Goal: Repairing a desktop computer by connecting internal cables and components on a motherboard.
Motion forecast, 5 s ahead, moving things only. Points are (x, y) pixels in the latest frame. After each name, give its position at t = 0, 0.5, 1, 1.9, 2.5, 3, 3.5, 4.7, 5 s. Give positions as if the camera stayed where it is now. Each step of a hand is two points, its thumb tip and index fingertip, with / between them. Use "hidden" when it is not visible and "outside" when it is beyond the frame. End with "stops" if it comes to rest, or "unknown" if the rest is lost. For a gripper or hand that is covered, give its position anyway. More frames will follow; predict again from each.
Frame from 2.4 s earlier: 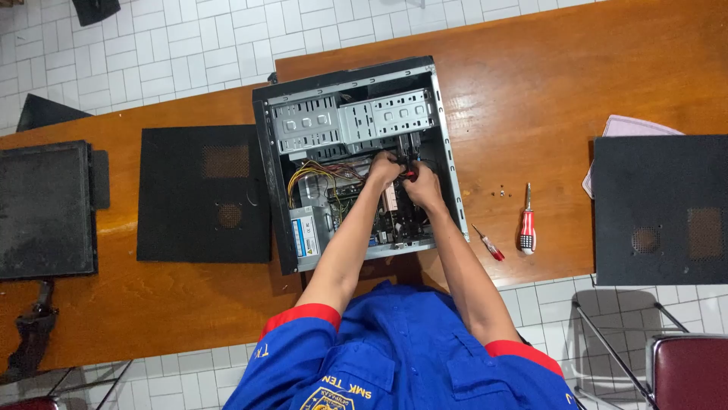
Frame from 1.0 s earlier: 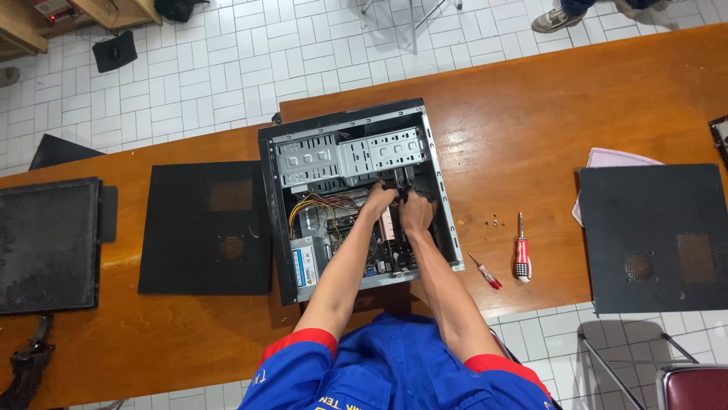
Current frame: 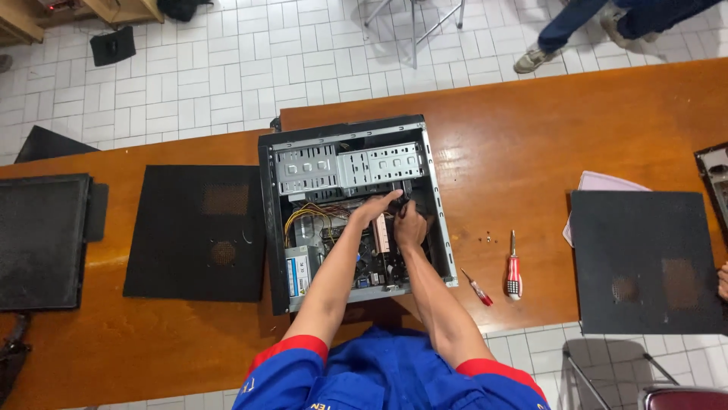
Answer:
left hand: (403, 190)/(387, 203) (403, 189)/(389, 203) (403, 188)/(391, 202) (403, 185)/(392, 203) (399, 186)/(389, 202) (400, 189)/(392, 204) (401, 191)/(393, 203) (372, 212)/(370, 201) (310, 259)/(298, 240)
right hand: (399, 212)/(404, 212) (398, 213)/(405, 213) (399, 212)/(404, 212) (400, 211)/(404, 212) (397, 209)/(403, 211) (415, 218)/(418, 216) (407, 207)/(412, 207) stops

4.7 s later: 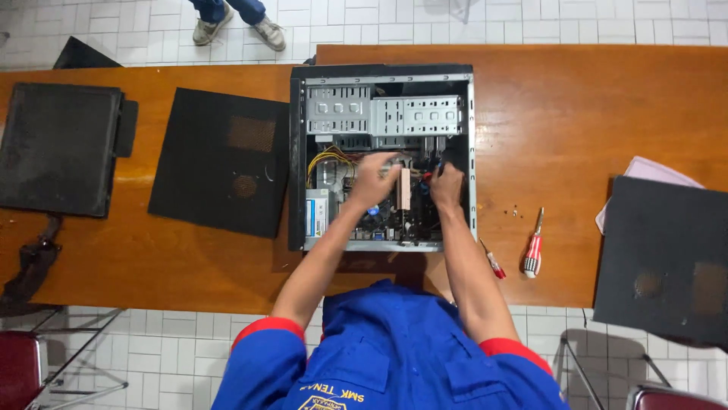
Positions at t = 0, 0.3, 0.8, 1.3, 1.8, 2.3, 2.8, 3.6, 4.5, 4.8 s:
large red and white flag-pattern screwdriver: (535, 247) (535, 247) (535, 247) (535, 247) (535, 247) (532, 246) (537, 241) (457, 229) (422, 254) (423, 253)
left hand: (400, 166)/(399, 154) (329, 204)/(320, 183) (330, 206)/(323, 189) (330, 206)/(323, 187) (332, 206)/(324, 187) (403, 261)/(402, 232) (402, 257)/(396, 251) (405, 260)/(400, 243) (397, 261)/(405, 246) (399, 261)/(406, 247)
right hand: (436, 167)/(436, 172) (437, 165)/(438, 170) (400, 195)/(408, 192) (401, 195)/(406, 195) (401, 199)/(410, 193) (549, 208)/(544, 211) (529, 256)/(540, 262) (463, 233)/(464, 218) (421, 245)/(421, 230) (419, 248)/(420, 233)

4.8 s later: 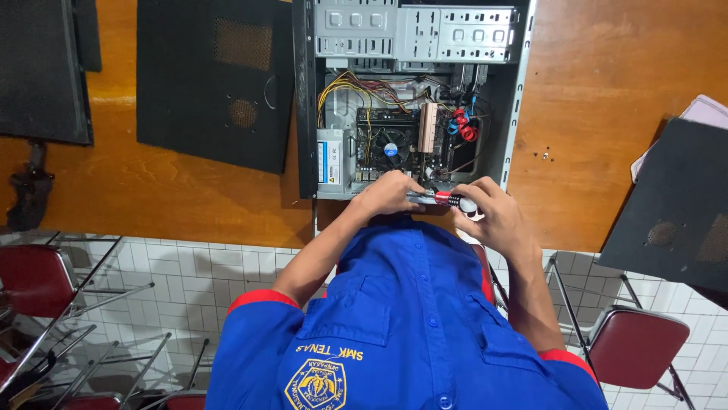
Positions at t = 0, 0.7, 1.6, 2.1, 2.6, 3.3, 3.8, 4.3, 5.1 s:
right hand: (450, 208)/(453, 192) (443, 210)/(445, 192) (444, 205)/(446, 185) (435, 213)/(438, 192) (445, 199)/(451, 188) (428, 210)/(438, 196) (437, 202)/(434, 197) (438, 209)/(444, 195) (441, 212)/(436, 196)

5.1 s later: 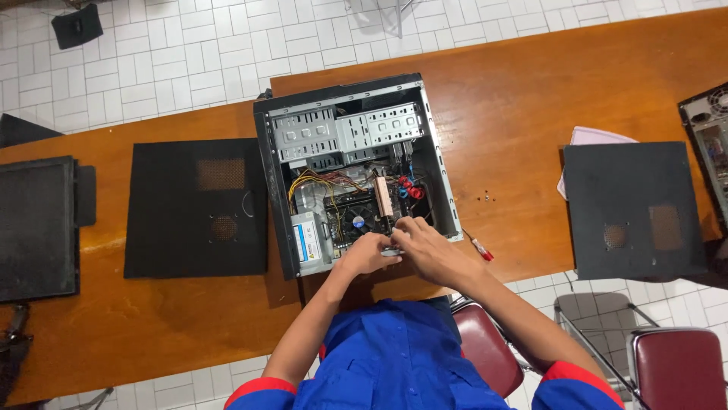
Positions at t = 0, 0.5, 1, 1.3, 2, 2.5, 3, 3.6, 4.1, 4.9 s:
large red and white flag-pattern screwdriver: (402, 243) (403, 243) (401, 239) (398, 240) (400, 240) (399, 240) (393, 242) (397, 244) (406, 240) (428, 223)
left hand: (401, 263)/(397, 254) (394, 239)/(397, 247) (394, 250)/(396, 246) (393, 250)/(397, 245) (395, 252)/(397, 245) (398, 248)/(398, 247) (396, 252)/(395, 247) (393, 251)/(391, 244) (395, 244)/(401, 238) (299, 134)/(300, 135)
right hand: (406, 254)/(396, 240) (407, 246)/(406, 228) (405, 243)/(405, 232) (397, 249)/(406, 237) (407, 254)/(406, 241) (401, 248)/(402, 237) (396, 250)/(398, 242) (405, 252)/(399, 242) (412, 258)/(407, 241) (448, 229)/(454, 220)

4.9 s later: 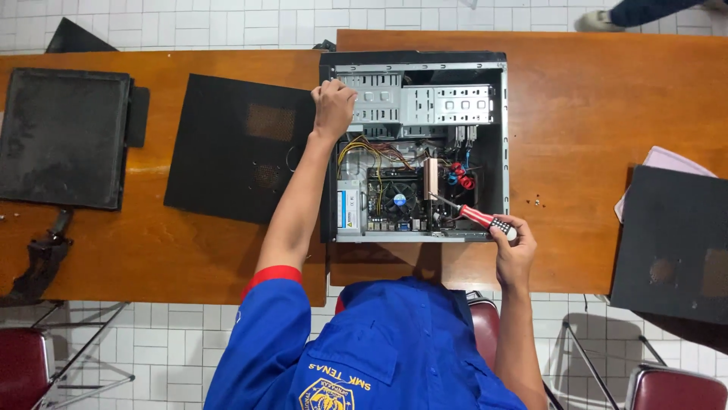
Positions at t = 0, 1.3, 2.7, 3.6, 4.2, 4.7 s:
large red and white flag-pattern screwdriver: (475, 216) (446, 108) stops
graphics card with copper heatsink: (431, 188) (431, 188) (428, 187) (434, 183) (474, 171) (582, 222)
left hand: (355, 94)/(356, 96) (342, 179)/(339, 153) (359, 189)/(352, 172) stops
right hand: (491, 226)/(500, 218) (460, 126)/(464, 112) (427, 222)/(442, 218) (431, 206)/(438, 210) (477, 203)/(492, 210) (564, 242)/(573, 251)

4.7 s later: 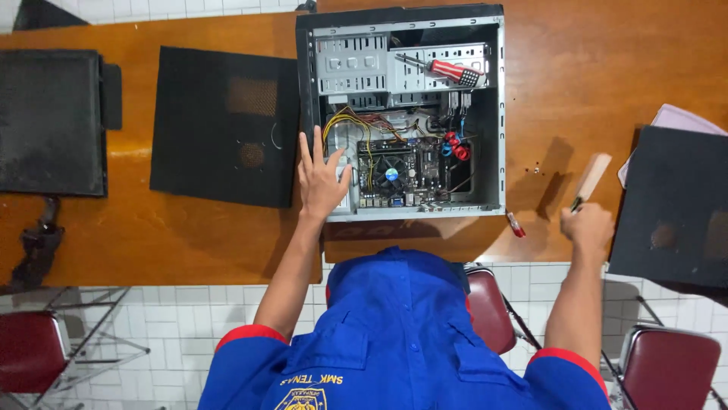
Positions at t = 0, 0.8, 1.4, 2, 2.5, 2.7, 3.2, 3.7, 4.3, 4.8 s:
graphics card with copper heatsink: (587, 189) (557, 196) stops
bunch of coiled red and blue SATA cables: (455, 147) (455, 147) (455, 147) (453, 144) (455, 144) (454, 146) (455, 142) (454, 136) (453, 124) (455, 124)
left hand: (348, 166)/(343, 151) (348, 166)/(341, 153) (349, 165)/(342, 152) (351, 165)/(342, 149) (351, 166)/(342, 149) (363, 161)/(361, 146) (431, 132)/(430, 130) (421, 136)/(414, 138) (436, 129)/(418, 129) (427, 136)/(412, 134)
right hand: (567, 211)/(576, 219) (547, 209)/(558, 218) (466, 170)/(473, 163) (452, 159)/(457, 147) (448, 158)/(460, 145) (458, 161)/(463, 158) (458, 158)/(469, 141) (434, 151)/(448, 137) (428, 138)/(443, 123) (422, 140)/(438, 122)

